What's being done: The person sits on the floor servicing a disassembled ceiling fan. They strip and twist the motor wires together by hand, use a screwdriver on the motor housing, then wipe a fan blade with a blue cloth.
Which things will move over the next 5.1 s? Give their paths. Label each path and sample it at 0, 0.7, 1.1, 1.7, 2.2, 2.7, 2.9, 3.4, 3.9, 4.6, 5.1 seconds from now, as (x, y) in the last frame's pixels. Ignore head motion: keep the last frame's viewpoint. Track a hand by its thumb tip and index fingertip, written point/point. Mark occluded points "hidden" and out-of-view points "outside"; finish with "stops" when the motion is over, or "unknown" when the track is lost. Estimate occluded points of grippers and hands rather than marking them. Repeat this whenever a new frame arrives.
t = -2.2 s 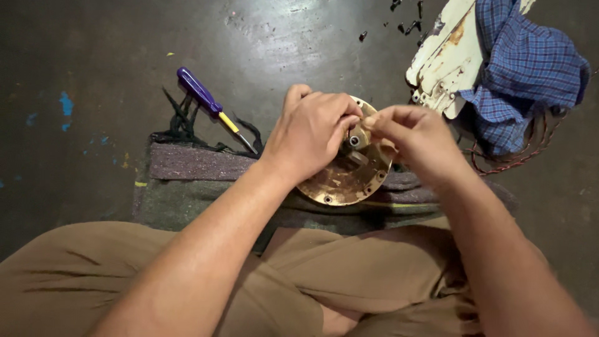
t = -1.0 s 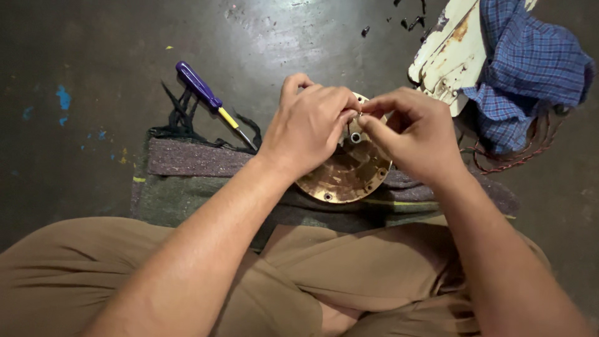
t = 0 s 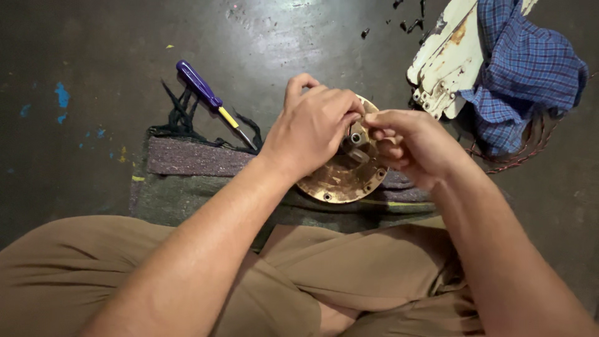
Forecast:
white cylindrical capacitor: hidden hidden (301, 96) (321, 87) (320, 85) (348, 97) (370, 86) (380, 98) (378, 98) (369, 132) (363, 158)
left hand: (352, 114)/(354, 112) (324, 106)/(329, 84) (320, 117)/(298, 71) (319, 100)/(317, 79) (335, 90)/(319, 71) (349, 104)/(339, 71) (322, 108)/(317, 107) (327, 188)/(285, 124) (331, 192)/(287, 111) (332, 184)/(292, 110) (309, 187)/(308, 97)
right hand: (375, 117)/(373, 125) (387, 114)/(385, 108) (387, 116)/(383, 110) (419, 99)/(417, 93) (400, 96)/(396, 86) (375, 104)/(374, 83) (393, 99)/(394, 83) (395, 117)/(384, 112) (380, 129)/(377, 118) (376, 136)/(368, 129) (359, 140)/(343, 126)

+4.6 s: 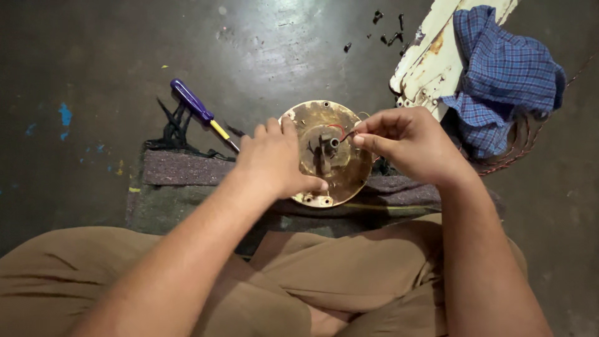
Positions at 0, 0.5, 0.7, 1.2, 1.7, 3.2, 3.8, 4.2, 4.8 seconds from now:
round metal fan motor housing: (323, 154) (318, 154) (318, 154) (319, 156) (319, 156) (319, 156) (319, 156) (320, 158) (312, 139)
white cylindrical capacitor: (354, 138) (349, 163) (349, 164) (353, 163) (358, 165) hidden hidden hidden (353, 98)
small grey terminal block: hidden hidden hidden hidden hidden (334, 143) (329, 141) (329, 141) (304, 115)
left hand: (321, 190)/(281, 120) (300, 194)/(296, 108) (298, 192)/(295, 108) (303, 180)/(294, 106) (299, 133)/(296, 128) (335, 150)/(329, 140) (319, 147)/(320, 137) (323, 145)/(318, 136) (305, 102)/(296, 103)
right hand: (360, 142)/(353, 135) (343, 146)/(329, 134) (339, 140)/(327, 134) (347, 135)/(337, 132) (345, 136)/(340, 130) (340, 149)/(342, 149) (337, 154)/(339, 152) (336, 153)/(337, 148) (314, 119)/(320, 113)

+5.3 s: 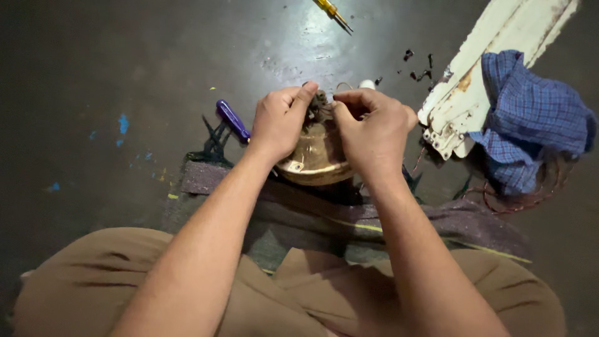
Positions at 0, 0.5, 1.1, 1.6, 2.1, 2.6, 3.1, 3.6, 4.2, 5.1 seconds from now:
round metal fan motor housing: (318, 140) (317, 128) (335, 138) (336, 141) (339, 141) (340, 141) (340, 150) stops
white cylindrical capacitor: (368, 87) (351, 56) (370, 75) (371, 83) (367, 85) (366, 83) (384, 115) (389, 130) (396, 132) hidden
small grey terminal block: (320, 100) (312, 87) (336, 105) (336, 103) (340, 107) hidden hidden hidden hidden hidden
left hand: (314, 84)/(302, 108) (297, 71)/(295, 105) (328, 85)/(322, 108) (329, 86)/(321, 111) (333, 90)/(325, 114) (334, 92)/(332, 108) (356, 129)/(346, 126) (359, 145)/(347, 126) (353, 147)/(348, 130) (357, 145)/(353, 130)
right hand: (337, 104)/(339, 100) (326, 84)/(328, 79) (344, 101)/(348, 95) (344, 101)/(372, 81) (343, 103)/(374, 79) (344, 98)/(370, 68) (362, 129)/(384, 108) (361, 145)/(381, 130) (359, 148)/(380, 136) (361, 151)/(381, 144)

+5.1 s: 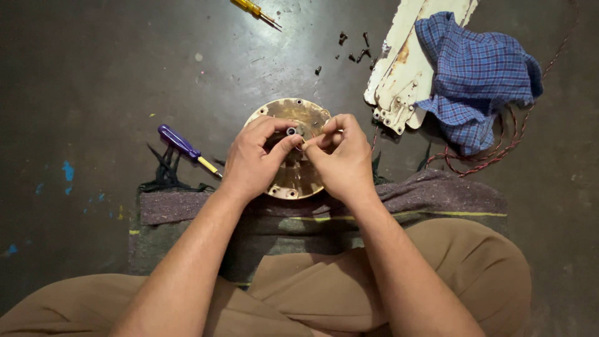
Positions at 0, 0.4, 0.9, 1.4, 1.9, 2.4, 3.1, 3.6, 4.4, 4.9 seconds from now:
yellow screwdriver: (255, 11) (255, 11) (255, 11) (255, 11) (255, 11) (255, 11) (289, 42) (382, 135) (334, 141) (331, 137)
left hand: (299, 138)/(293, 125) (297, 140)/(293, 125) (297, 142)/(291, 128) (304, 149)/(295, 132) (300, 143)/(294, 129) (300, 139)/(297, 129) (299, 140)/(296, 130) (284, 134)/(284, 128) (278, 135)/(279, 129) (279, 136)/(279, 130)
right hand: (309, 143)/(327, 132) (308, 144)/(326, 131) (307, 141)/(326, 131) (309, 146)/(325, 136) (307, 146)/(321, 129) (330, 61)/(333, 55) (290, 46)/(295, 22) (406, 123)/(392, 126) (353, 135)/(347, 136) (348, 133)/(344, 134)

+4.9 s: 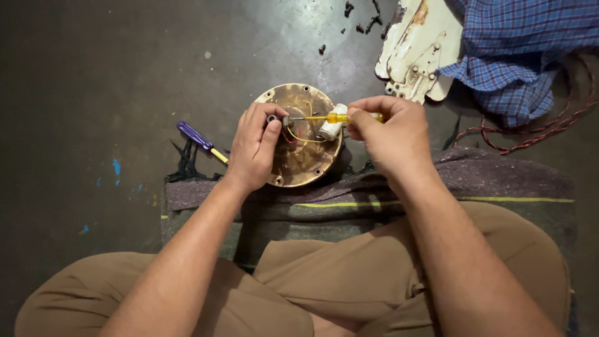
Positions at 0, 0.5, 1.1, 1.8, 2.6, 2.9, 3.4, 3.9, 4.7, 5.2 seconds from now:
yellow screwdriver: (340, 118) (447, 9) (342, 26) outside (327, 102) (327, 101) (328, 102) (325, 102) (351, 125) (338, 121)
small screw: hidden hidden hidden (341, 22) hidden hidden hidden hidden hidden (298, 117)
right hand: (353, 111)/(350, 113) (448, 27)/(457, 16) (340, 26)/(340, 19) (349, 2)/(348, 11) (308, 119)/(321, 87) (305, 117)/(319, 90) (306, 119)/(319, 97) (305, 118)/(319, 93) (343, 131)/(358, 124) (333, 132)/(343, 116)

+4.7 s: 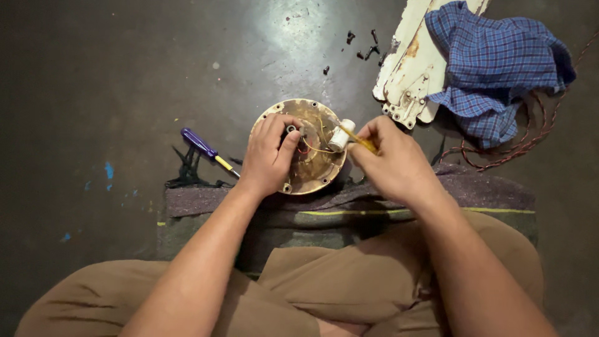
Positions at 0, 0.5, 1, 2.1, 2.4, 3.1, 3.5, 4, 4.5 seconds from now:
yellow screwdriver: (360, 141) (348, 137) (346, 137) (346, 137) (346, 137) (346, 136) stops
right hand: (349, 146)/(361, 141) (339, 147)/(347, 133) (338, 148)/(344, 133) (338, 148)/(344, 133) (339, 147)/(344, 132) (337, 144)/(343, 134) (339, 134)/(346, 136) (338, 135)/(349, 146) (336, 129)/(347, 137)

